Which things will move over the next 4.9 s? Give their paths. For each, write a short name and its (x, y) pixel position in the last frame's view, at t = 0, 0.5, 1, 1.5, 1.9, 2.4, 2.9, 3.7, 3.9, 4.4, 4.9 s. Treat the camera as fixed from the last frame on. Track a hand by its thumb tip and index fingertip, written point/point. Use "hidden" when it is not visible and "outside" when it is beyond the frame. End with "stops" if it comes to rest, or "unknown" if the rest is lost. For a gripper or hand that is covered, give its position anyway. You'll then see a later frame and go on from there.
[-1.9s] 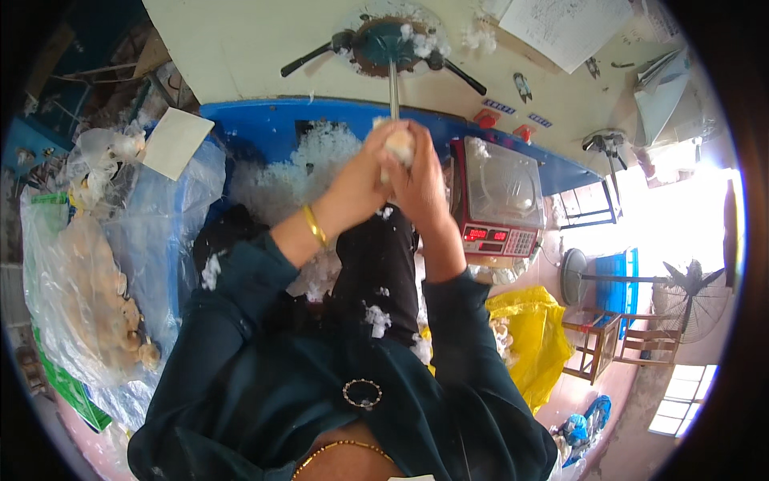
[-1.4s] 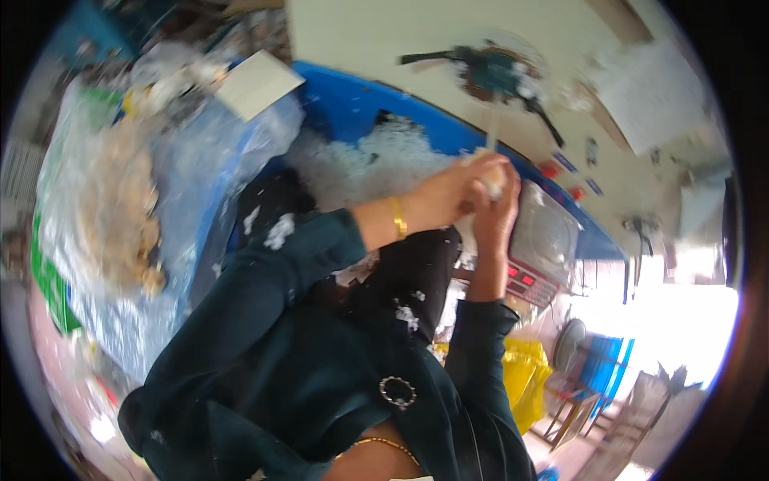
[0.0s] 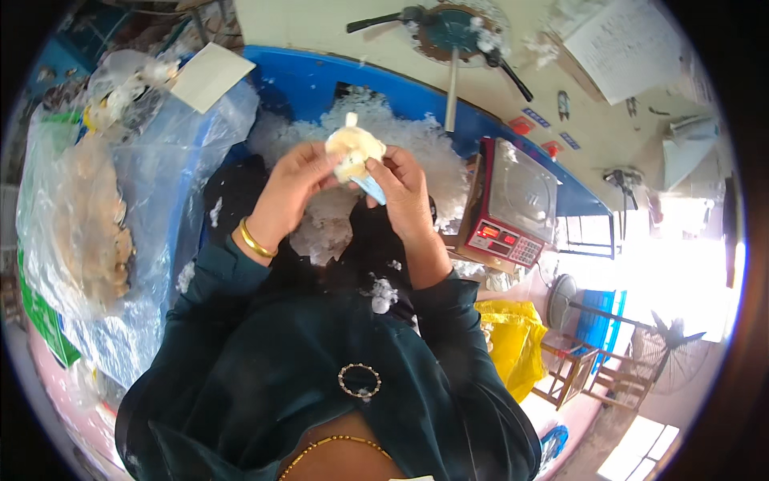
small cream plush animal head: (354, 153) (384, 183) (386, 185) (422, 191) (372, 300) (400, 228) (397, 199) (434, 110) (447, 122) (447, 134) (438, 114)
left hand: (336, 164)/(339, 147) (385, 189)/(390, 173) (384, 183)/(395, 166) (397, 165)/(410, 169) (377, 280)/(383, 283) (380, 223)/(381, 219) (400, 177)/(410, 182) (447, 116)/(441, 94) (464, 149)/(471, 104) (451, 158)/(462, 108) (434, 139)/(446, 101)
right hand: (366, 164)/(362, 159) (401, 185)/(399, 172) (404, 190)/(410, 175) (428, 190)/(428, 168) (385, 263)/(377, 267) (403, 232)/(406, 223) (419, 189)/(419, 188) (455, 100)/(450, 109) (462, 113)/(456, 115) (486, 123)/(464, 121) (414, 121)/(453, 103)

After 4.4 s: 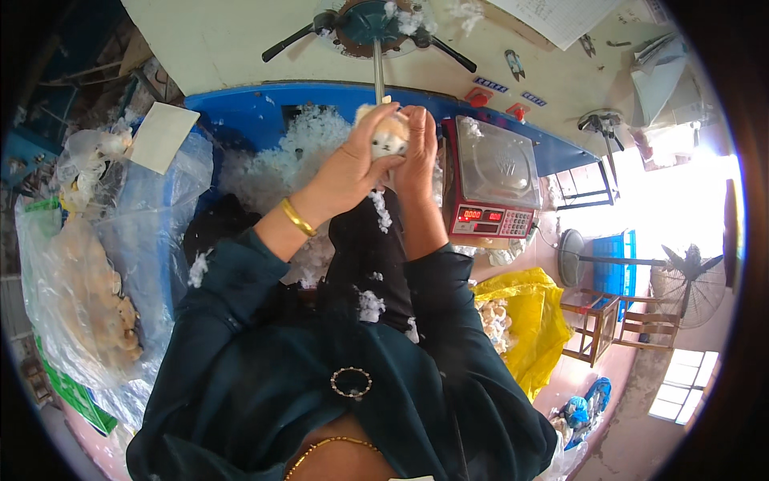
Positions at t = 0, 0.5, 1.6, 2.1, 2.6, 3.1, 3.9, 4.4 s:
small cream plush animal head: (386, 133) (371, 115) (444, 160) hidden hidden hidden hidden hidden
small cream plush animal head: hidden hidden hidden (115, 257) (147, 239) (291, 190) (372, 162) (371, 108)
left hand: (396, 157)/(392, 103) (375, 142)/(376, 99) (301, 189)/(288, 150) (127, 267)/(121, 267) (148, 249)/(143, 248) (269, 197)/(281, 183) (355, 142)/(364, 141) (370, 104)/(365, 88)
right hand: (423, 110)/(403, 113) (348, 130)/(385, 99) (439, 177)/(456, 150) (466, 249)/(470, 236) (405, 228)/(404, 212) (301, 197)/(308, 194) (387, 137)/(386, 144) (387, 82)/(388, 94)

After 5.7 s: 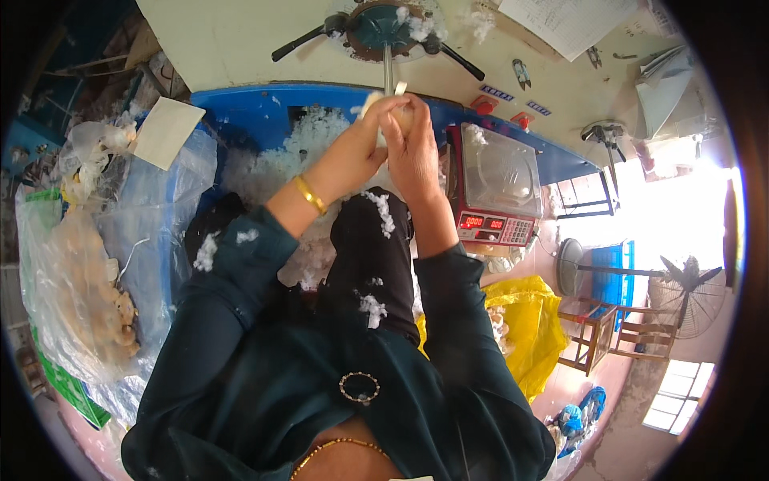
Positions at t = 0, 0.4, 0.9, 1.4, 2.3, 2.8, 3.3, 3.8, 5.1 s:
small cream plush animal head: (392, 118) (388, 122) (482, 197) hidden hidden hidden hidden hidden hidden
small cream plush animal head: hidden hidden hidden hidden (107, 246) (147, 192) (326, 186) (381, 116) (403, 128)
left hand: (388, 149)/(403, 108) (396, 161)/(402, 112) (187, 217)/(185, 196) (116, 240)/(113, 233) (120, 243)/(115, 240) (136, 201)/(137, 197) (307, 186)/(316, 176) (373, 107)/(380, 105) (404, 151)/(409, 108)
right hand: (379, 122)/(407, 100) (380, 138)/(401, 105) (487, 231)/(505, 210) (484, 256)/(491, 243) (530, 310)/(536, 304) (436, 219)/(437, 207) (327, 189)/(333, 179) (404, 97)/(400, 104) (429, 111)/(413, 113)

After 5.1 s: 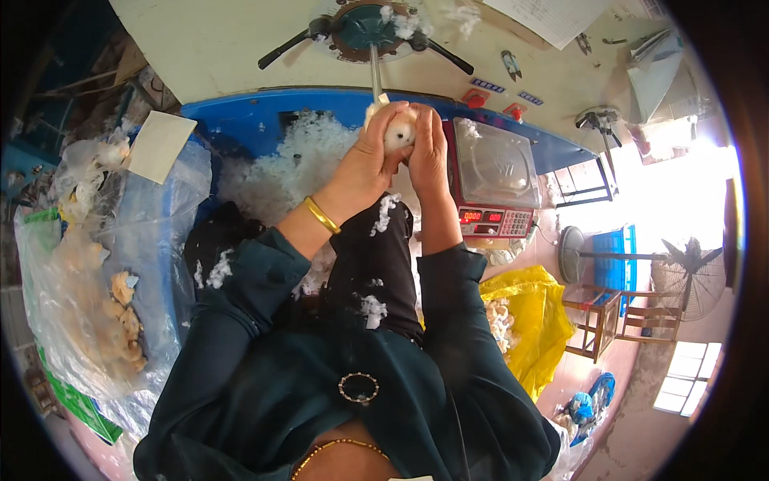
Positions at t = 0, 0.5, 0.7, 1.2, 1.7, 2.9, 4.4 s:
small cream plush animal head: (395, 130) (390, 141) (391, 117) (417, 152) hidden hidden hidden
small cream plush animal head: (123, 287) (123, 287) (123, 287) (123, 287) (126, 266) (375, 96) (380, 133)
left hand: (398, 153)/(401, 109) (388, 158)/(394, 109) (392, 158)/(404, 104) (310, 180)/(297, 138) (140, 255)/(136, 263) (365, 77)/(368, 84) (375, 151)/(381, 103)
right hand: (420, 112)/(404, 114) (373, 150)/(394, 113) (384, 134)/(400, 102) (421, 160)/(434, 131) (468, 244)/(473, 234) (386, 71)/(389, 81) (350, 164)/(381, 100)

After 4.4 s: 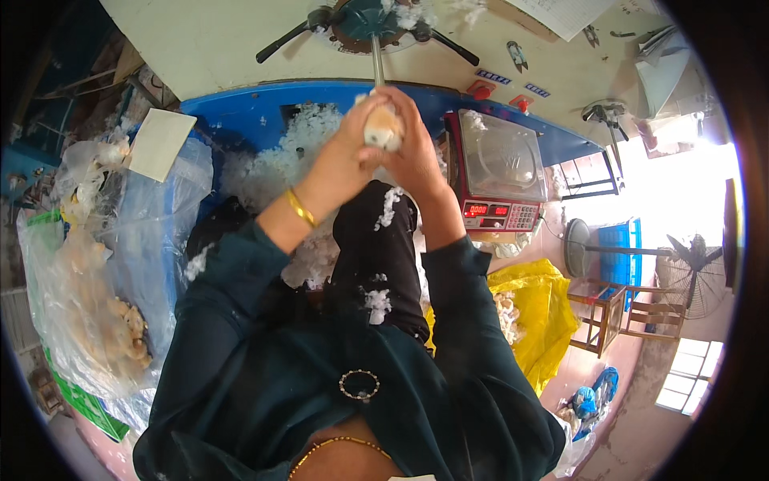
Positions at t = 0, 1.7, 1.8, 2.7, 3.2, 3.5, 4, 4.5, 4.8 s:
small cream plush animal head: hidden (193, 210) (210, 206) (377, 84) (393, 125) (372, 131) (392, 144) (392, 113) (404, 125)
left hand: (378, 145)/(383, 96) (193, 228)/(182, 222) (214, 223)/(200, 214) (369, 64)/(373, 68) (404, 146)/(404, 99) (384, 153)/(375, 99) (389, 160)/(391, 110) (393, 139)/(393, 88) (398, 162)/(401, 109)
right hand: (352, 159)/(383, 92) (337, 226)/(332, 206) (311, 229)/(305, 206) (390, 61)/(387, 68) (406, 108)/(401, 109) (401, 108)/(393, 113) (371, 150)/(404, 109) (374, 124)/(400, 92) (394, 146)/(413, 113)

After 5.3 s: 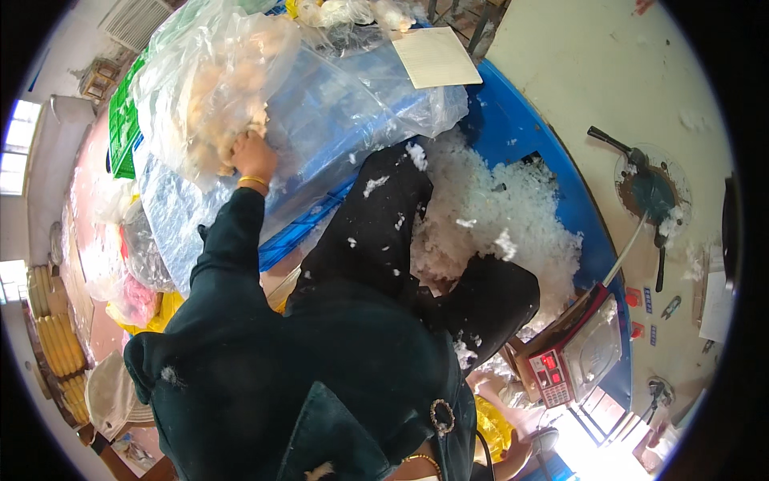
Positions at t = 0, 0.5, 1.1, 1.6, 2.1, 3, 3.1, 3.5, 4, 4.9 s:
small cream plush animal head: (249, 132) (501, 211) (550, 285) (612, 233) (600, 271) (609, 261) (607, 257) (596, 292) hidden hidden
small cream plush animal head: hidden hidden hidden hidden hidden hidden hidden hidden (256, 106) (541, 255)
left hand: (266, 143)/(255, 138) (497, 193)/(501, 201) (561, 278)/(555, 274) (624, 220)/(613, 222) (589, 290)/(620, 271) (586, 277)/(621, 259) (590, 270)/(627, 252) (570, 303)/(612, 271) (266, 115)/(261, 108) (536, 238)/(534, 223)
right hand: (527, 410)/(537, 406) (491, 258)/(515, 239) (556, 290)/(564, 288) (631, 232)/(621, 233) (618, 269)/(609, 265) (594, 254)/(628, 260) (595, 249)/(626, 252) (586, 290)/(613, 283) (529, 413)/(536, 415) (541, 261)/(553, 261)

